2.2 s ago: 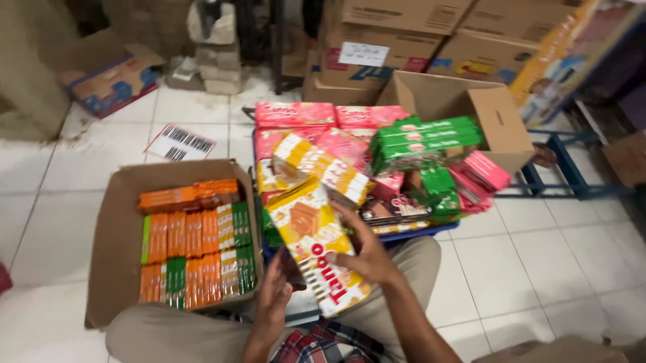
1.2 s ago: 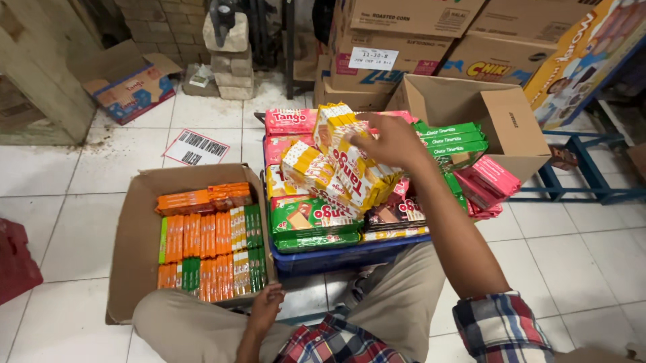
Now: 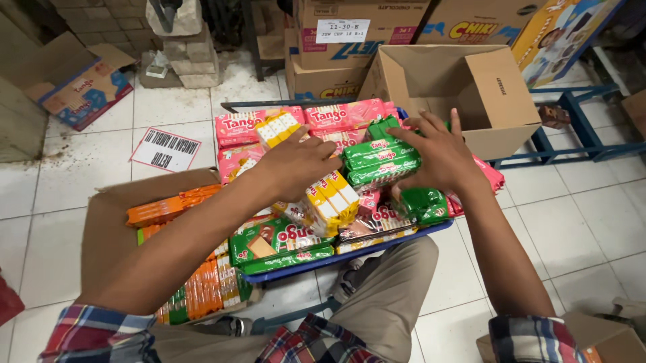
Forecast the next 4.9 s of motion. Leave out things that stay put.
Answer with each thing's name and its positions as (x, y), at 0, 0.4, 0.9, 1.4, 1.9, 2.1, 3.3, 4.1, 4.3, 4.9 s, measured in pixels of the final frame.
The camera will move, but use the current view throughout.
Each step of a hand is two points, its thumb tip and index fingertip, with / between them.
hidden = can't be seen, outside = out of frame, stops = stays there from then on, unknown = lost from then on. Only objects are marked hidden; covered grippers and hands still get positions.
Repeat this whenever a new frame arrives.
stack of yellow Tango wafer packs: (308, 171) (290, 97) (263, 128) (263, 122) (255, 114) stops
stack of yellow Tango wafer packs: (281, 200) (281, 200) (281, 200) (281, 200) (281, 200) (289, 199) (278, 224) (275, 236) stops
stack of pink Tango wafer packs: (358, 197) (358, 197) (358, 197) (358, 197) (358, 197) (358, 197) (358, 197) (260, 156) stops
stack of green Tango wafer packs: (399, 159) (395, 158) (392, 159) (390, 160) (392, 159) (390, 158) (409, 139) (412, 148) stops
left hand: (294, 192)/(334, 167) (266, 128)/(284, 77) (269, 124)/(275, 106) (266, 145)/(277, 101) (281, 152)/(276, 113) (288, 227)/(287, 178) (263, 233)/(276, 216) (274, 280)/(263, 250) (268, 292)/(257, 270) (267, 256)/(287, 240)
right hand: (400, 192)/(389, 134) (382, 189)/(375, 132) (373, 197)/(374, 143) (373, 194)/(375, 140) (380, 194)/(377, 136) (395, 186)/(385, 137) (369, 165)/(378, 138) (291, 178)/(266, 138) (287, 173)/(262, 135) (308, 178)/(312, 150)

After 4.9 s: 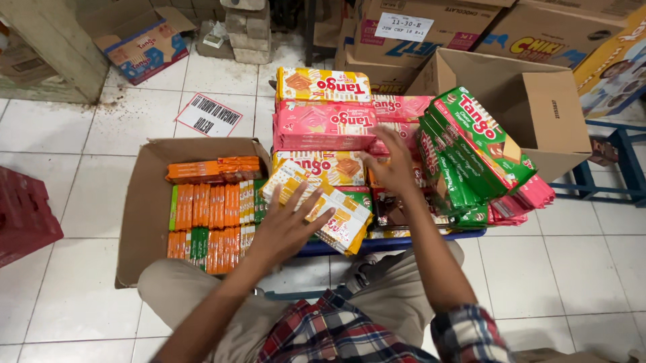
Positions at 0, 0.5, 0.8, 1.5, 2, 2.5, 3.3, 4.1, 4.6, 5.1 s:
stack of yellow Tango wafer packs: (318, 207) (340, 197) (362, 166) (350, 176) (332, 167) (327, 160) (328, 154) stops
stack of green Tango wafer packs: (476, 143) (476, 143) (476, 143) (476, 143) (476, 143) (476, 143) (474, 131) (362, 193) (334, 202) (337, 195)
stack of green Tango wafer packs: (449, 182) (449, 182) (449, 182) (449, 182) (449, 182) (449, 182) (449, 182) (449, 182) (453, 162) (449, 155)
left hand: (309, 224)/(333, 211) (338, 212)/(339, 185) (352, 175)/(328, 142) (280, 232)/(276, 212) (280, 235)/(278, 214) (280, 238)/(277, 215) (284, 243)/(274, 218) (369, 227)/(384, 163) (325, 226)/(333, 177) (333, 225)/(336, 171)
right hand: (359, 158)/(369, 131) (396, 202)/(402, 164) (363, 183)/(372, 157) (347, 185)/(331, 156) (336, 195)/(313, 152) (326, 187)/(322, 137) (470, 168)/(484, 108) (388, 232)/(396, 140) (440, 182)/(460, 142) (435, 186)/(453, 149)

